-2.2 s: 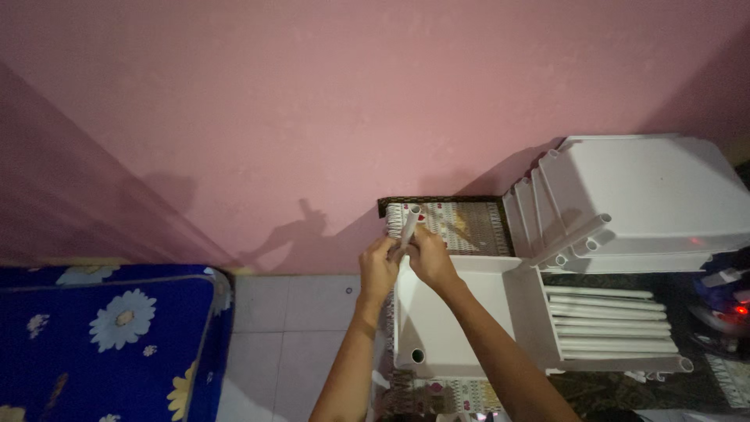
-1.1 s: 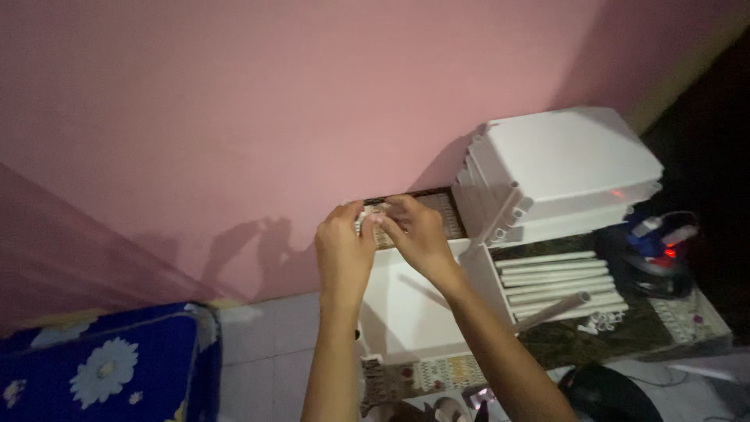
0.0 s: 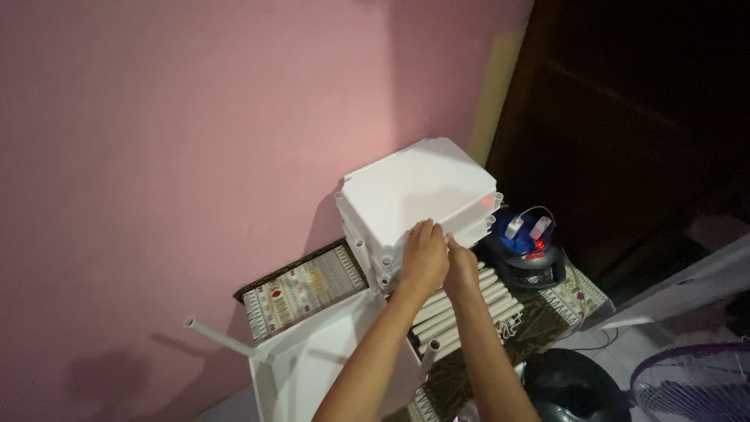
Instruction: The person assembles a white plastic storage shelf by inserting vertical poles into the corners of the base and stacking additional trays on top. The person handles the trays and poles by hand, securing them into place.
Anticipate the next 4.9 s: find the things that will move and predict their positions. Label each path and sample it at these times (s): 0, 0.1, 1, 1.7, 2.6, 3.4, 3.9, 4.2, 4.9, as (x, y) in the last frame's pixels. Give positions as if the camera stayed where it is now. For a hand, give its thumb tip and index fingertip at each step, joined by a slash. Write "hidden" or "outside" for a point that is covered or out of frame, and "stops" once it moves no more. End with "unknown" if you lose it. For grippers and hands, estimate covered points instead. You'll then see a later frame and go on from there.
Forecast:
white plastic tray: (420, 197) (419, 199) (419, 198) (422, 164) (437, 113) (347, 127) (329, 144) (336, 149) (358, 185)
left hand: (445, 241)/(438, 230) (436, 249)/(435, 228) (436, 242)/(428, 215) (429, 210)/(419, 189) (418, 196)/(397, 175) (353, 218)/(340, 203) (297, 225)/(320, 228) (287, 223)/(313, 226) (264, 226)/(289, 252)
right hand: (450, 236)/(439, 240) (452, 237)/(434, 244) (441, 235)/(429, 231) (449, 205)/(445, 205) (459, 170)/(453, 157) (353, 215)/(348, 197) (314, 234)/(303, 217) (301, 247)/(293, 214) (462, 195)/(450, 186)

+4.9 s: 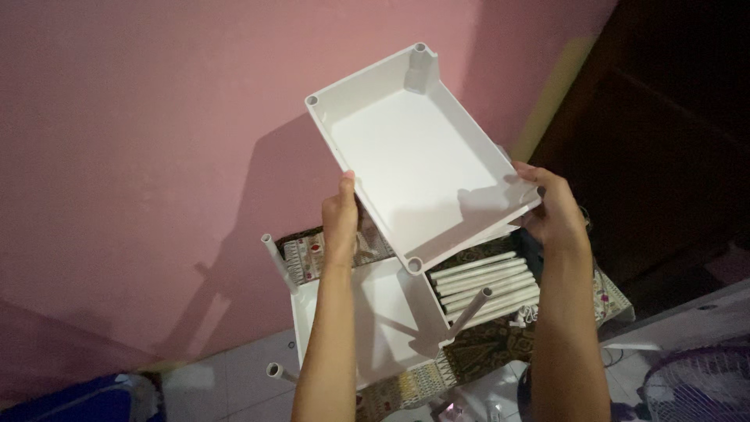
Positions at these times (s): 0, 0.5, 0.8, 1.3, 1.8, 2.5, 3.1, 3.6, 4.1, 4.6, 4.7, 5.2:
white plastic tray: (420, 159) (410, 144) (406, 129) (417, 137) (410, 182) (385, 236) (369, 261) (370, 266) (370, 277) (364, 276) (363, 277) (359, 281)
left hand: (349, 173)/(362, 201) (317, 185)/(357, 189) (386, 228)/(380, 214) (400, 210)/(381, 203) (337, 226)/(344, 222) (266, 298)/(282, 287) (258, 332)/(273, 316) (265, 335)/(284, 317) (256, 368)/(277, 367) (262, 372)/(262, 371) (263, 374)/(262, 373) (258, 377)/(258, 376)
right hand: (528, 170)/(514, 165) (515, 170)/(498, 169) (484, 189)/(479, 180) (452, 212)/(461, 208) (581, 159)/(529, 169) (525, 234)/(510, 216) (487, 262)/(481, 248) (486, 270)/(481, 255) (488, 271)/(486, 272) (495, 271)/(493, 283) (493, 273)/(490, 284) (492, 280)/(491, 289)

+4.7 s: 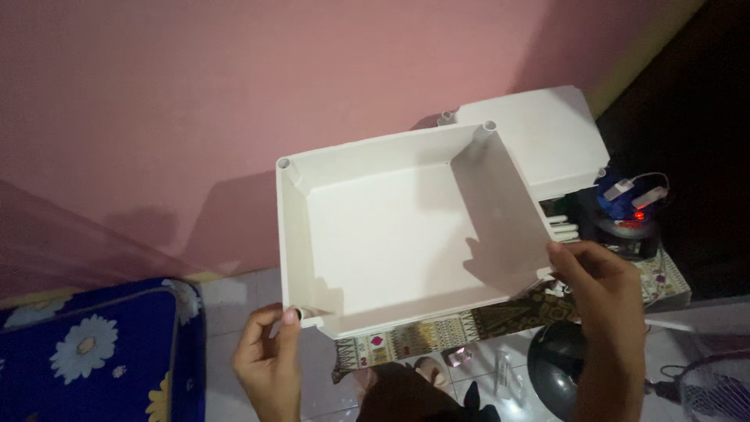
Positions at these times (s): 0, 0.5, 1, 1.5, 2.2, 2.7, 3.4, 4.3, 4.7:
white plastic tray: (403, 231) (398, 234) (401, 233) (403, 234) (410, 223) (442, 217) (454, 225) (451, 232) (452, 234)
left hand: (291, 315)/(289, 313) (286, 317)/(285, 315) (282, 321)/(286, 315) (250, 310)/(285, 298) (306, 189)/(305, 175) (329, 185)/(332, 169) (330, 190)/(333, 177) (321, 198)/(330, 184) (321, 195)/(326, 185)
right hand: (556, 249)/(549, 259) (553, 256)/(548, 264) (552, 260)/(541, 266) (544, 244)/(537, 245) (359, 169)/(361, 149) (306, 165)/(318, 157) (317, 165)/(323, 167) (325, 187)/(309, 173) (328, 186)/(307, 170)

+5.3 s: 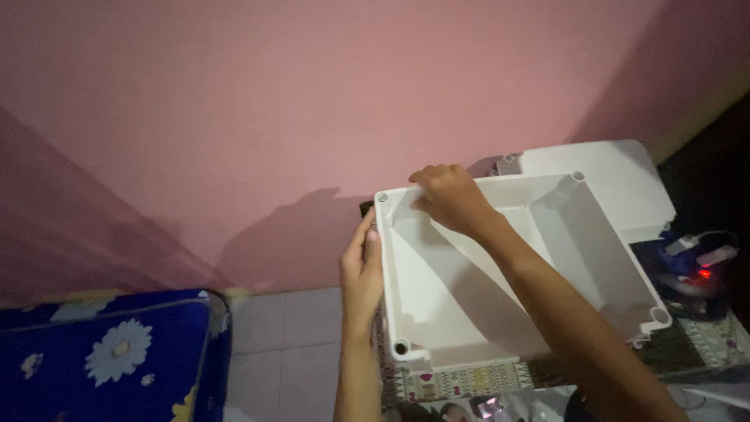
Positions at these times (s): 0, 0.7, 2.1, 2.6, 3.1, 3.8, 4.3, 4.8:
white plastic tray: (504, 270) (483, 271) (424, 271) (430, 269) (432, 274) (446, 271) (446, 276) (458, 270)
left hand: (373, 231)/(375, 209) (588, 213)/(572, 186) (542, 185)/(544, 171) (542, 187)/(546, 176) (539, 187)/(546, 175) (578, 298)/(596, 246) (527, 283)/(523, 253) (356, 293)/(344, 272)
right hand: (415, 207)/(412, 185) (550, 185)/(542, 164) (515, 207)/(506, 194) (545, 198)/(521, 195) (538, 196)/(520, 197) (592, 289)/(579, 261) (593, 287)/(589, 261) (597, 269)/(586, 251)

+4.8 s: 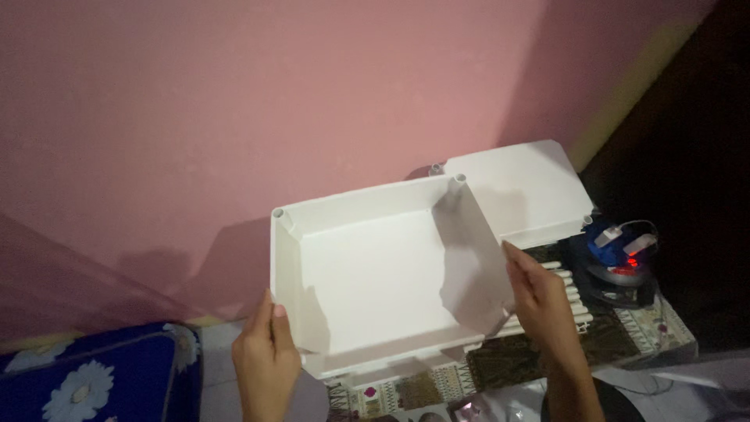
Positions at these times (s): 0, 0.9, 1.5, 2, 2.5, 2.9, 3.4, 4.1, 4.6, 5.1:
white plastic tray: (384, 275) (370, 260) stops
white plastic pole with hook: hidden hidden (527, 316) (525, 317) (538, 312) (584, 290) (694, 160) (496, 84) (480, 93) (485, 85)
left hand: (279, 308)/(271, 288) (480, 348)/(482, 333) (518, 334)/(519, 334) (511, 332)/(509, 322) (514, 323)/(513, 320) (545, 327)/(540, 311) (608, 222)/(607, 217) (472, 143)/(465, 124) (468, 143)/(459, 132) (465, 147)/(454, 144)
right hand: (510, 264)/(504, 246) (567, 302)/(550, 303) (527, 329)/(520, 328) (522, 324)/(514, 330) (524, 317)/(517, 316) (558, 309)/(561, 304) (629, 206)/(635, 197) (475, 124)/(484, 108) (470, 130)/(479, 114) (469, 130)/(472, 121)

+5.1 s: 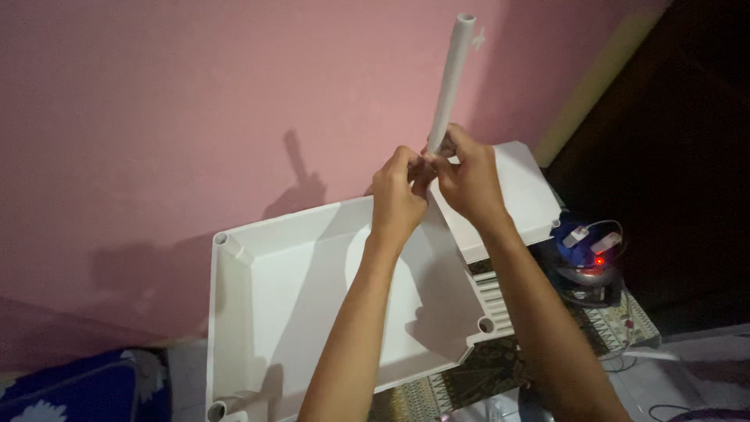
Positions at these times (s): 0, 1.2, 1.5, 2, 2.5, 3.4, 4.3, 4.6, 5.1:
white plastic pole: hidden hidden (517, 328) (514, 327) (521, 317) (698, 166) (185, 139) (183, 149) (191, 146)
left hand: (428, 171)/(417, 168) (535, 335)/(535, 329) (495, 344)/(497, 338) (489, 337)/(490, 327) (514, 324)/(512, 317) (582, 276)/(590, 272) (213, 212)/(208, 211) (207, 214)/(203, 209) (216, 217)/(204, 212)
right hand: (431, 154)/(433, 145) (535, 328)/(527, 330) (503, 330)/(497, 332) (498, 328)/(496, 332) (536, 331)/(538, 311) (600, 251)/(619, 234) (167, 188)/(191, 188) (175, 190)/(199, 189) (181, 192)/(197, 185)

